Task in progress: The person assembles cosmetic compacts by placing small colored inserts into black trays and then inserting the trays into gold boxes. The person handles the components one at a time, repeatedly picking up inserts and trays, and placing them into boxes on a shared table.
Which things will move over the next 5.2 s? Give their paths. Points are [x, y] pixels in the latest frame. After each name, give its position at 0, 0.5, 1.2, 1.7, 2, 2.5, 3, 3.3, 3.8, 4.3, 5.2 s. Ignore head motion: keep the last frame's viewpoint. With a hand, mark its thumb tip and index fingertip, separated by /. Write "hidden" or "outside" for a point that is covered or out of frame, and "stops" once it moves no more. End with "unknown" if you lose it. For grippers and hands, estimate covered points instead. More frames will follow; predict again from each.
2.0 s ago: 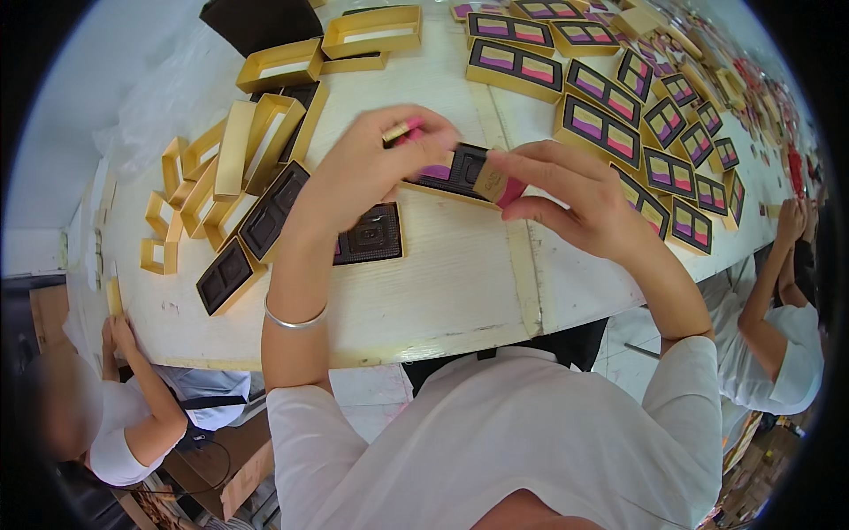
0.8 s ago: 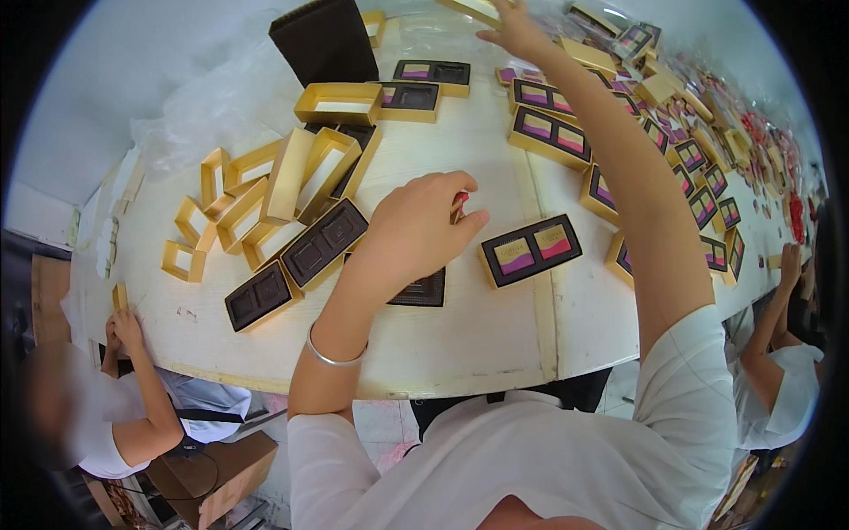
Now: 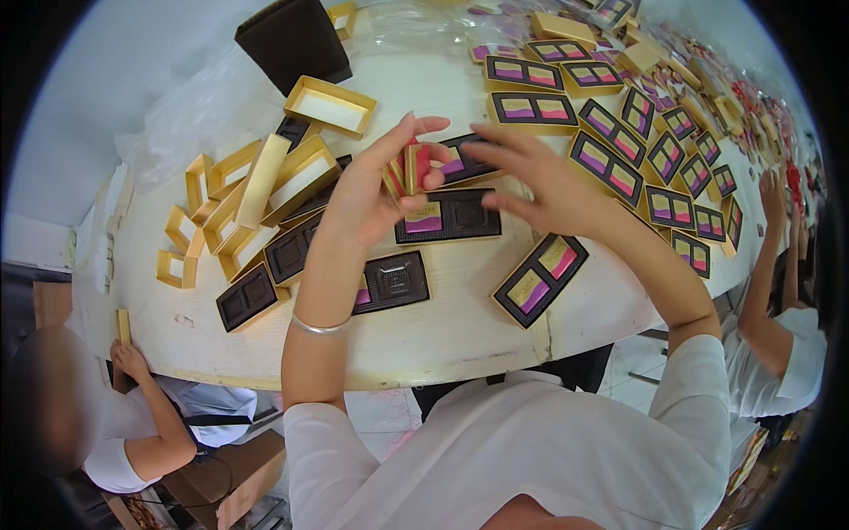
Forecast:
gold box with black tray: [448, 215] [448, 215] [448, 215] [448, 215] [448, 215] [448, 215] [448, 215] [448, 215] [448, 215] [448, 215] [450, 232]
pink and gold insert: hidden [470, 194] [494, 182] [498, 154] [488, 148] stops
pink and gold insert: hidden hidden hidden hidden hidden hidden hidden [434, 173] [479, 176] [500, 208] [472, 209]
pink and gold insert: [398, 175] [441, 207] [443, 178] [431, 162] [395, 154] [419, 173] [415, 170] [416, 140] [431, 168] [428, 166] hidden
left hand: [401, 113]/[446, 128] [449, 137]/[485, 156] [482, 184]/[481, 195] [468, 161]/[468, 177] [428, 151]/[417, 151] [442, 181]/[421, 156] [445, 179]/[418, 153] [431, 134]/[446, 124] [472, 194]/[479, 151] [451, 177]/[452, 171] [445, 143]/[454, 158]
right hand: [488, 200]/[470, 150] [487, 209]/[470, 168] [524, 196]/[510, 187] [503, 183]/[483, 137] [501, 160]/[478, 152] [486, 157]/[477, 149] [486, 148]/[481, 142] [461, 184]/[454, 156] [502, 211]/[493, 183] [512, 216]/[497, 207] [486, 219]/[465, 204]

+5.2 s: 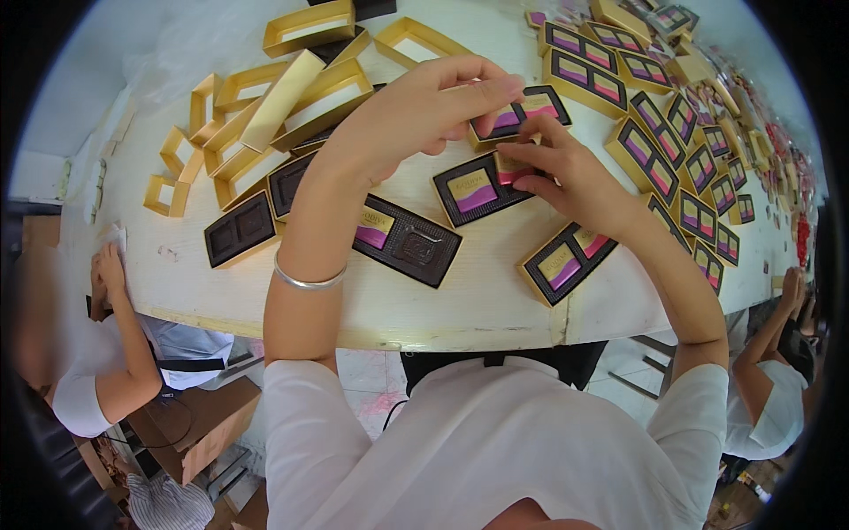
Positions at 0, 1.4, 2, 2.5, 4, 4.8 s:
gold box with black tray: [405, 240] [405, 240] [405, 240] [405, 240] [429, 243] [556, 157]
pink and gold insert: [512, 167] [500, 193] hidden hidden [572, 231] [572, 231]
pink and gold insert: hidden hidden [423, 278] [408, 297] hidden [628, 156]
pink and gold insert: hidden [444, 171] [409, 180] [361, 258] [324, 249] hidden
left hand: [515, 83]/[513, 104] [467, 195]/[456, 147] [376, 143]/[453, 158] [417, 273]/[407, 251] [359, 266]/[351, 193] [441, 132]/[435, 108]
right hand: [525, 181]/[507, 160] [528, 215]/[523, 205] [438, 252]/[417, 227] [459, 293]/[455, 262] [422, 267]/[411, 257] [682, 281]/[721, 235]

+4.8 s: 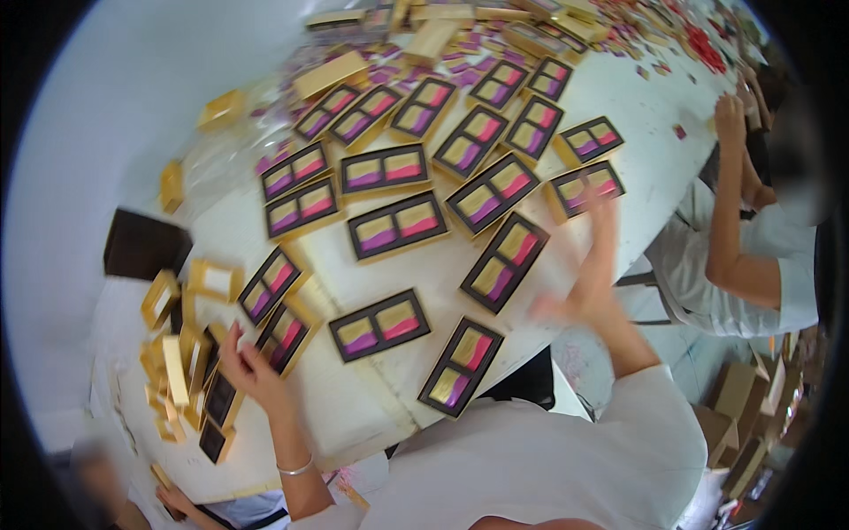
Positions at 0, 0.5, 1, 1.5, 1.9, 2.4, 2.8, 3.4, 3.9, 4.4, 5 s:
gold box with black tray: [462, 366] [462, 366] [462, 366] [540, 329] [607, 204] stops
gold box with black tray: [379, 325] [379, 325] [379, 325] [519, 277] [569, 141] [595, 110] hidden hidden hidden hidden hidden
gold box with black tray: [269, 284] [295, 250] [465, 125] [491, 61] [491, 61] [522, 76] [541, 85] [541, 85] [541, 85] hidden hidden
gold box with black tray: [283, 338] [316, 254] [534, 67] outside outside [556, 62] [572, 92] [572, 92] [572, 92] hidden hidden
pink and gold insert: [279, 272] [308, 242] [483, 116] [504, 50] [504, 50] [526, 28] hidden hidden hidden hidden hidden
pink and gold insert: [397, 319] [397, 319] [397, 319] [528, 279] [580, 130] hidden hidden hidden hidden hidden hidden
pink and gold insert: [289, 329] [317, 200] [559, 21] outside outside outside hidden hidden hidden hidden hidden
filled gold box: [301, 208] [301, 208] [301, 208] [301, 208] [301, 208] [391, 186] [432, 171] stops
filled gold box: [295, 171] [295, 171] [295, 171] [295, 171] [295, 171] [319, 182] [349, 167] [353, 179] stops
filled gold box: [366, 114] [366, 114] [366, 114] [366, 114] [366, 114] [386, 137] [417, 121] stops
filled gold box: [383, 168] [383, 168] [456, 103] [470, 53] [470, 53] [470, 53] [470, 53] [470, 53] [470, 53] [470, 53] hidden
filled gold box: [397, 224] [397, 224] [568, 189] [581, 207] [624, 154] [628, 131] hidden hidden hidden hidden hidden
filled gold box: [504, 261] [560, 208] [621, 105] [636, 63] [636, 63] [636, 63] [636, 63] [636, 63] [636, 63] [636, 63] hidden
filled gold box: [586, 189] [621, 172] [676, 129] [676, 129] [676, 129] [676, 129] [676, 129] hidden hidden hidden hidden
filled gold box: [590, 140] [590, 140] [614, 74] [613, 55] [613, 55] [613, 55] [613, 55] [613, 55] [613, 55] hidden hidden
filled gold box: [492, 193] [492, 193] [492, 193] [640, 163] [646, 143] [653, 119] hidden hidden hidden hidden hidden
filled gold box: [470, 140] [470, 140] [470, 140] [570, 129] [578, 68] [578, 68] [578, 68] hidden hidden hidden hidden
filled gold box: [330, 74] [330, 74] [330, 74] [330, 74] [330, 74] [330, 74] [330, 74] [324, 74] [414, 69] [519, 62] hidden
gold box with plain base: [430, 41] [430, 41] [430, 41] [430, 41] [430, 41] [430, 41] [460, 35] [539, 33] [539, 33] [539, 33] hidden
left hand: [250, 337]/[239, 322] [293, 293]/[289, 269] [441, 194]/[438, 175] [502, 300]/[508, 269] [505, 144]/[503, 127] [383, 172]/[369, 153] [383, 139]/[372, 122] [302, 75]/[316, 87] [380, 82]/[418, 91] [326, 224]/[320, 226] [262, 284]/[230, 272]
right hand: [513, 305]/[534, 217] [526, 257]/[547, 194] [601, 134]/[613, 99] [591, 226]/[585, 184] [627, 139]/[616, 108] [545, 166]/[525, 138] [457, 56]/[454, 28] [495, 25]/[492, 9] [400, 58]/[403, 71] [514, 45]/[511, 53] [388, 74]/[391, 36]

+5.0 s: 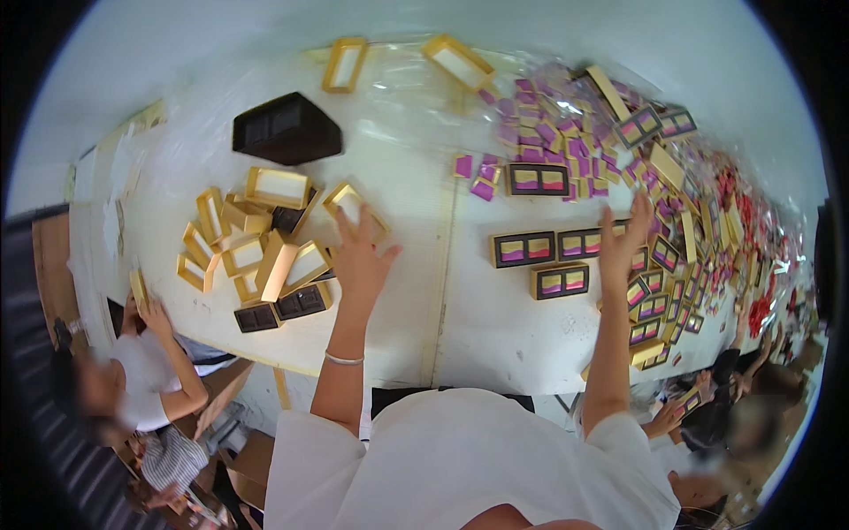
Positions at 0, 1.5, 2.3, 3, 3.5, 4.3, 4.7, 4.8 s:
pink and gold insert: hidden hidden hidden hidden hidden [299, 303] [269, 269] [268, 268]
empty gold box: [459, 62] [425, 290] [456, 274] stops
empty gold box: [354, 212] [414, 323] [474, 310] stops
empty gold box: [345, 64] [401, 109] [446, 337] stops
gold box with plain base: [277, 269] [277, 269] [277, 269] [382, 182] [418, 153] stops
empty gold box: [305, 265] [305, 265] [305, 265] [383, 208] [410, 194] stops
gold box with empty black tray: [257, 317] [257, 317] [257, 317] [257, 317] [252, 317] [323, 322] [315, 324] [315, 324]
gold box with empty black tray: [302, 301] [302, 301] [302, 301] [302, 301] [298, 302] [381, 330] stops
gold box with empty black tray: hidden hidden [327, 259] [327, 259] [306, 264] [383, 302] stops
empty gold box: [252, 285] [252, 285] [252, 285] [252, 285] [252, 285] [318, 285] stops
left hand: [394, 241]/[369, 208] [409, 309]/[410, 306] [363, 330]/[356, 322] [348, 331]/[349, 324] [269, 289]/[264, 283] [308, 290]/[308, 280] [278, 261]/[272, 254] [277, 256]/[267, 249]
right hand: [604, 206]/[633, 190] [443, 155]/[432, 146] [404, 297]/[386, 268] [390, 219]/[392, 189] [292, 289]/[286, 250] [308, 262]/[308, 244] [337, 142]/[336, 101] [302, 132]/[295, 96]

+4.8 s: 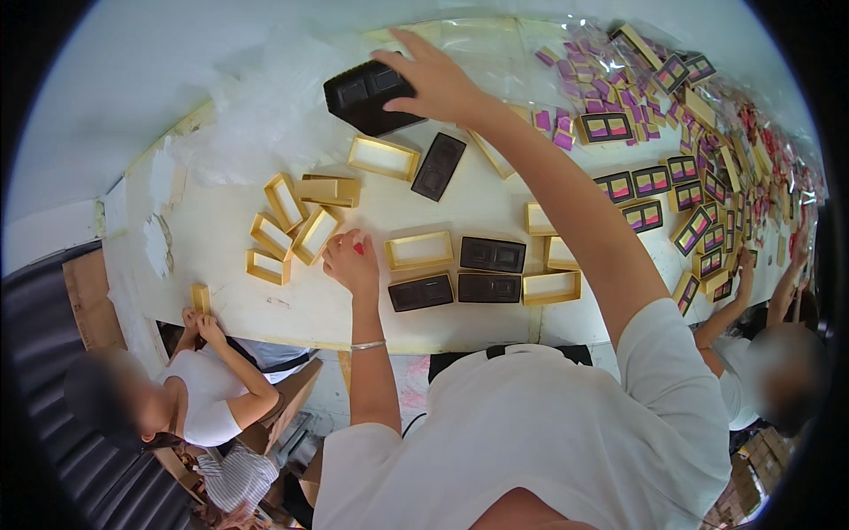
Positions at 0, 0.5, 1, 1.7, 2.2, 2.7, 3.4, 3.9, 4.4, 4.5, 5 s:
empty gold box: [383, 158] [383, 158] [383, 158] [383, 158] [383, 158] [383, 158] [433, 279] [497, 237] stops
black plastic tray: [365, 87] [410, 123] [514, 80] [574, 227] [542, 217] stops
black plastic tray: hidden hidden [415, 118] [415, 118] [415, 118] [415, 118] [481, 170] [595, 267] [573, 260] stops
left hand: [364, 234]/[352, 230] [419, 154]/[387, 112] [487, 218]/[445, 172] [532, 242]/[535, 192] [521, 232]/[534, 198] [516, 197]/[503, 166] [473, 188]/[460, 140] [552, 276]/[559, 232] [546, 270]/[554, 237] [547, 270]/[554, 237] [553, 273]/[554, 241]
right hand: [393, 96]/[383, 62] [439, 130]/[428, 116] [532, 114]/[527, 113] [585, 248]/[579, 217] [576, 234]/[559, 218] [561, 214]/[559, 183] [516, 164]/[520, 155] [607, 286]/[606, 256] [598, 277]/[588, 259] [596, 274]/[587, 257] [589, 275]/[589, 262]

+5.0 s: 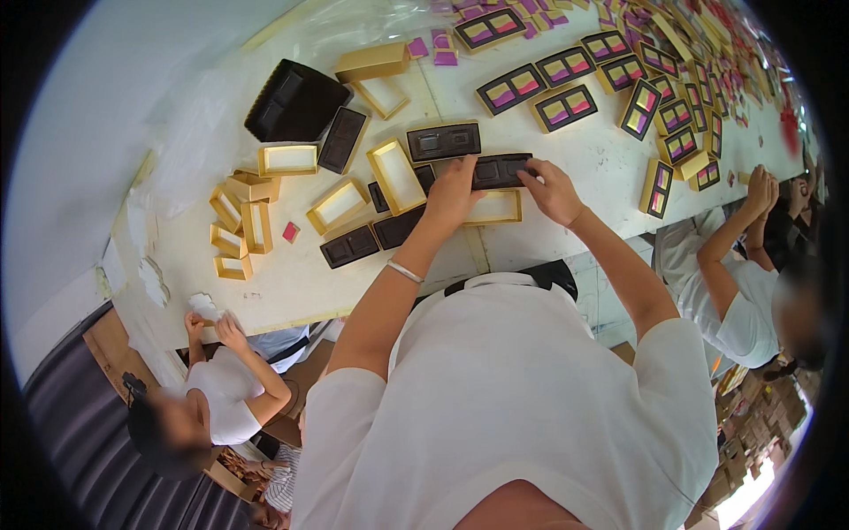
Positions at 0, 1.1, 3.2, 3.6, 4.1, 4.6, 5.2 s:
empty gold box: [501, 172] [488, 177] [532, 146] stops
empty gold box: [490, 207] [490, 207] [538, 189] [547, 184] stops
empty gold box: [397, 176] [397, 176] [397, 176] [398, 170] [392, 201] [486, 234] [522, 233]
black plastic tray: [501, 171] [487, 176] [532, 145] stops
black plastic tray: [275, 99] [268, 88] [538, 187] [547, 183] stops
black plastic tray: hidden hidden [279, 93] [279, 93] [283, 95] [534, 184] [522, 230]
left hand: [484, 194]/[474, 161] [279, 111]/[261, 112] [510, 222]/[506, 200] [424, 195]/[388, 161] [405, 226]/[375, 194] [467, 251]/[474, 209] [502, 247]/[508, 206]
right hand: [529, 187]/[521, 173] [483, 167]/[476, 144] [556, 177]/[566, 166] [491, 137]/[491, 117] [313, 91]/[306, 85] [550, 157]/[560, 151] [544, 209]/[551, 211]

